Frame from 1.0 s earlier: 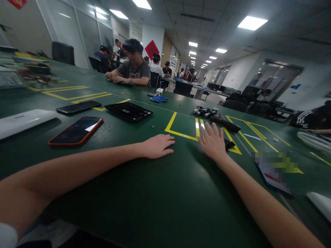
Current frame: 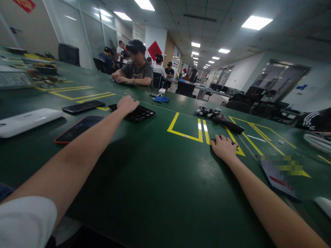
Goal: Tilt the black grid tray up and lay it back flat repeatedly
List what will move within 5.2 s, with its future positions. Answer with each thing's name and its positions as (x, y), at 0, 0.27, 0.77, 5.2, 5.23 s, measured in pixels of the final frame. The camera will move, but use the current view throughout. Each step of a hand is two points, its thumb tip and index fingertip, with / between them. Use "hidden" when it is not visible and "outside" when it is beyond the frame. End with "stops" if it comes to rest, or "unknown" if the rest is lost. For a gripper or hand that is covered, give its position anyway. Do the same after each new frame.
small glossy black device: (224, 141) (221, 140) (216, 139) (212, 142) (212, 142)
left hand: (140, 102)/(136, 104) (140, 115)/(132, 113) stops
right hand: (212, 140)/(215, 137) (214, 138)/(218, 134) (213, 139)/(216, 135) (262, 156)/(265, 155) (263, 157)/(266, 157)

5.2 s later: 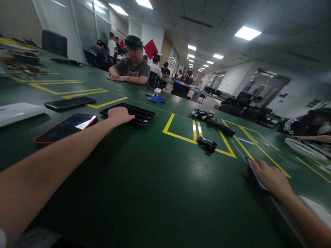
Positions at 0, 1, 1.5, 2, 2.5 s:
black grid tray: (128, 115) (127, 114) (127, 114) (130, 115) (136, 118)
small glossy black device: (206, 144) (202, 144) (202, 142) stops
left hand: (135, 116)/(126, 115) (158, 141)/(164, 137) (150, 146)/(154, 145) (134, 109)/(134, 113) (140, 119)/(136, 116)
right hand: (253, 160)/(255, 159) (197, 143)/(198, 137) (199, 143)/(201, 139) stops

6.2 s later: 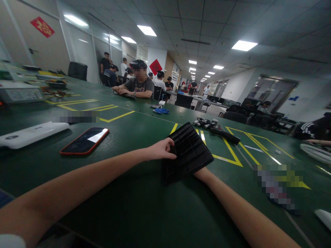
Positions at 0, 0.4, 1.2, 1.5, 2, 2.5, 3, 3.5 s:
black grid tray: (186, 152) (178, 139) (134, 127) (135, 128) stops
left hand: (176, 157)/(174, 147) (169, 142)/(165, 135) (144, 128)/(150, 123) (158, 146)/(165, 145) (180, 187)/(188, 176) (152, 151)/(153, 155) (137, 125)/(134, 126) (143, 131)/(134, 128)

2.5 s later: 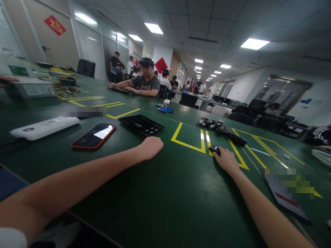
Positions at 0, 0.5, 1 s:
left hand: (157, 148)/(158, 152) (143, 123)/(140, 124) (149, 129)/(139, 126)

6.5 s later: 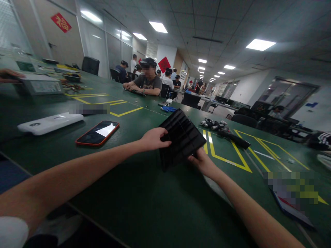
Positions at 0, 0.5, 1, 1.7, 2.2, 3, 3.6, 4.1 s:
black grid tray: (180, 138) (144, 121) (145, 121) (145, 121) (145, 121) (149, 123) (188, 159) hidden
left hand: (170, 142)/(166, 135) (147, 121)/(140, 119) (165, 148)/(174, 145) (190, 214)/(201, 196) (168, 146)/(166, 147) (151, 124)/(145, 123) (178, 158)/(176, 150) (156, 135)/(157, 132)
right hand: (188, 153)/(188, 139) (215, 150)/(220, 142) (179, 164)/(182, 151) (215, 152)/(217, 148) (215, 152)/(217, 148) (213, 152)/(214, 147) (183, 161)/(180, 150) unknown

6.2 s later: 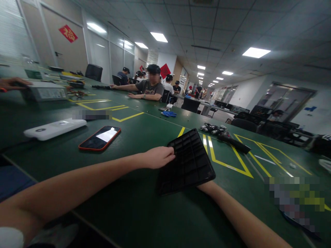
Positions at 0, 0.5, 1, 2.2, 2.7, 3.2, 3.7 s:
black grid tray: (186, 162) (187, 162) (186, 157) (145, 126) stops
left hand: (175, 157)/(171, 160) (172, 153)/(171, 151) (176, 156)/(173, 148) (171, 144)/(174, 144) unknown

